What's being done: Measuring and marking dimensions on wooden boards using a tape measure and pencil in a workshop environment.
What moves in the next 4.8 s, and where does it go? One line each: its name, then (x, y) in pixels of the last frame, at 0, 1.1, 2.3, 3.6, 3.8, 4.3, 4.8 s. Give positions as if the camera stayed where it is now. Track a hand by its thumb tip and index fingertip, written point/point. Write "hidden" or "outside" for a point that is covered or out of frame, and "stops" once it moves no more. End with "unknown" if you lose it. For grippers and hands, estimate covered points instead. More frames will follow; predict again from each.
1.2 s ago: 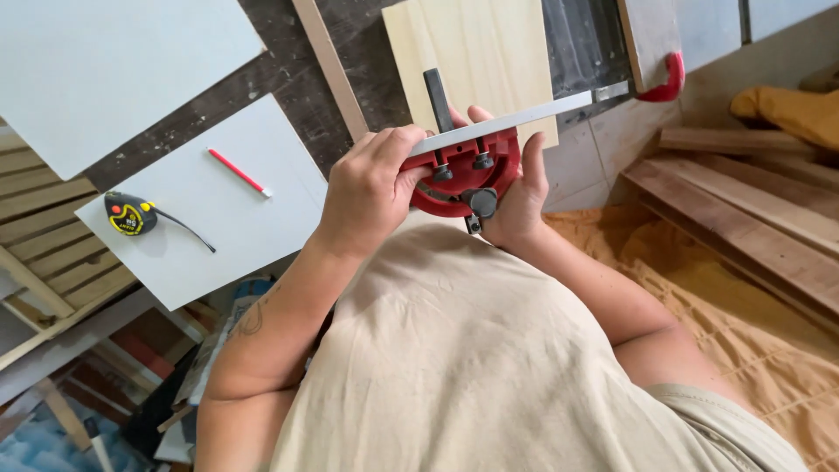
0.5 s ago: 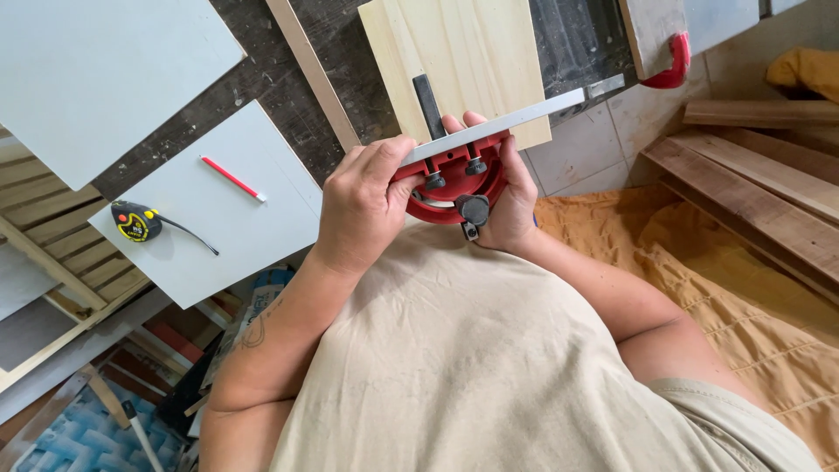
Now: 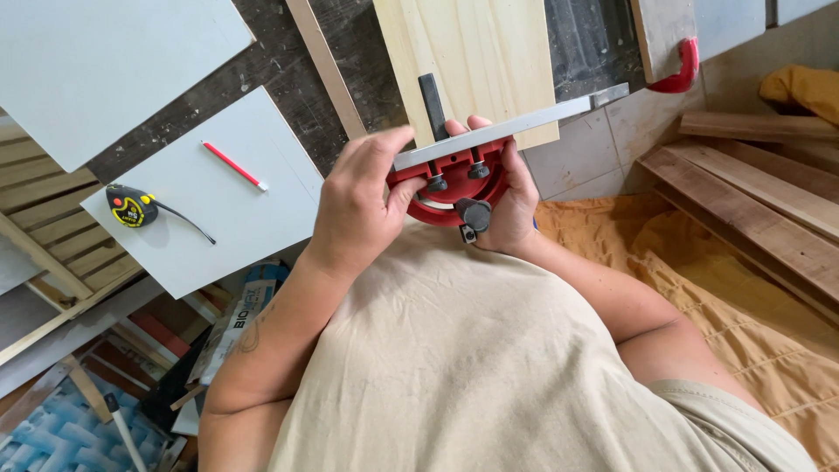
red miter gauge with aluminum fence: (458, 174) (436, 190) outside outside outside outside outside
left hand: (430, 179)/(413, 137) (482, 286)/(487, 252) outside outside outside outside outside
right hand: (514, 145)/(475, 119) (501, 159)/(463, 134) outside outside outside outside outside

